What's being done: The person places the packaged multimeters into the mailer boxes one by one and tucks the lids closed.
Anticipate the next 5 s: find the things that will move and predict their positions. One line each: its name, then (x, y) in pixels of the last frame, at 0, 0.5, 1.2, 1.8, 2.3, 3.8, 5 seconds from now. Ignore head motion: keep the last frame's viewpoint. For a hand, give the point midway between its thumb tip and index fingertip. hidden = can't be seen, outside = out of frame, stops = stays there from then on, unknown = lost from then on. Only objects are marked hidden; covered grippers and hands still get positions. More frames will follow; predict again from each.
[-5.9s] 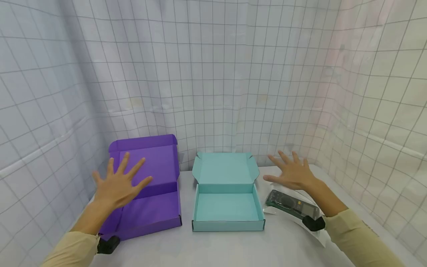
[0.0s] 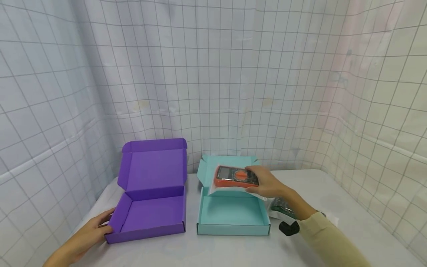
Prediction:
red multimeter in plastic bag: (236, 177) (220, 181) (197, 185) (176, 194) (168, 196) (150, 209) (152, 212)
right hand: (237, 178) (222, 180) (199, 184) (179, 191) (172, 193) (153, 207) (155, 199)

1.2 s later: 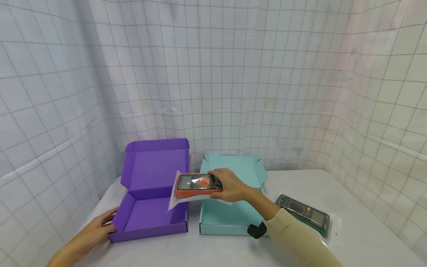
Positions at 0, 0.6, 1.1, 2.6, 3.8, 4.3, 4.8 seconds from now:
red multimeter in plastic bag: (199, 185) (178, 193) (171, 195) (152, 208) stops
left hand: (112, 217) (113, 218) (112, 217) (112, 218) (111, 213) (108, 183) (112, 170)
right hand: (201, 184) (181, 191) (174, 193) (156, 206) (158, 199) (171, 175) (185, 162)

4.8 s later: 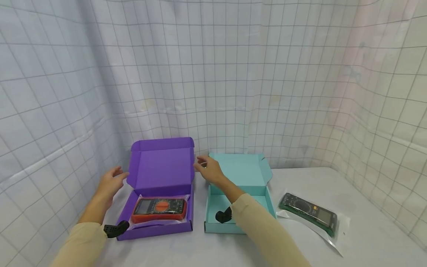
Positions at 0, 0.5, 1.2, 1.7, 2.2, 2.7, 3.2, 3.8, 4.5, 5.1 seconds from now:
purple mailer box: (159, 193) (160, 193) (159, 191) (159, 191) (157, 191) (155, 196) (153, 204) (152, 206) (152, 210) (152, 211)
left hand: (117, 169) (128, 169) (128, 174) (127, 178) (125, 183) (121, 186) (108, 186) (109, 181) (107, 192) (114, 199)
right hand: (189, 160) (181, 165) (179, 171) (180, 172) (180, 176) (181, 181) (181, 181) (178, 178) (178, 185) (179, 192)

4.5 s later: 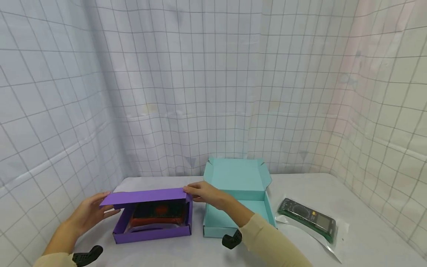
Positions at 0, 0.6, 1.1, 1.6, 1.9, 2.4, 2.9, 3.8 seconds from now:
left hand: (108, 194) (114, 201) (114, 205) (116, 210) (116, 213) (116, 214) (118, 216) (108, 236)
right hand: (178, 188) (179, 195) (179, 202) (179, 206) (178, 209) (176, 213) (175, 215) (173, 218)

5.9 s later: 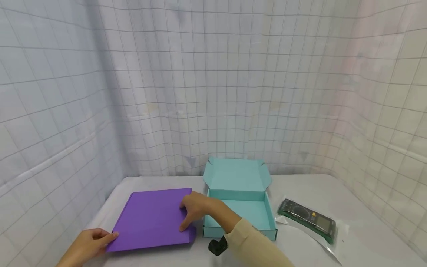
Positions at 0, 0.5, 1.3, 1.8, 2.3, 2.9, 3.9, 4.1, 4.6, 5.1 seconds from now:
right hand: (173, 219) (173, 217) (185, 223) (182, 240) (179, 238) (182, 237) (175, 223) stops

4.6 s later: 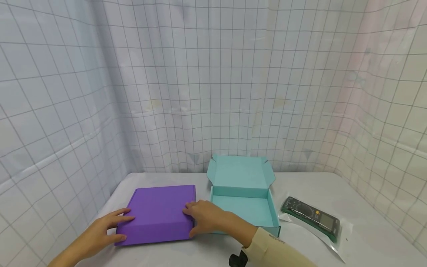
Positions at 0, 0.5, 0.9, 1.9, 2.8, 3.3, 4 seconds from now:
purple mailer box: (159, 215) (159, 214) (160, 213) (160, 212) (160, 206) (159, 202) (159, 202)
left hand: (125, 227) (126, 225) (126, 226) (128, 225) (127, 218) (127, 212) (141, 191)
right hand: (179, 223) (180, 222) (179, 221) (180, 220) (179, 213) (179, 210) (195, 192)

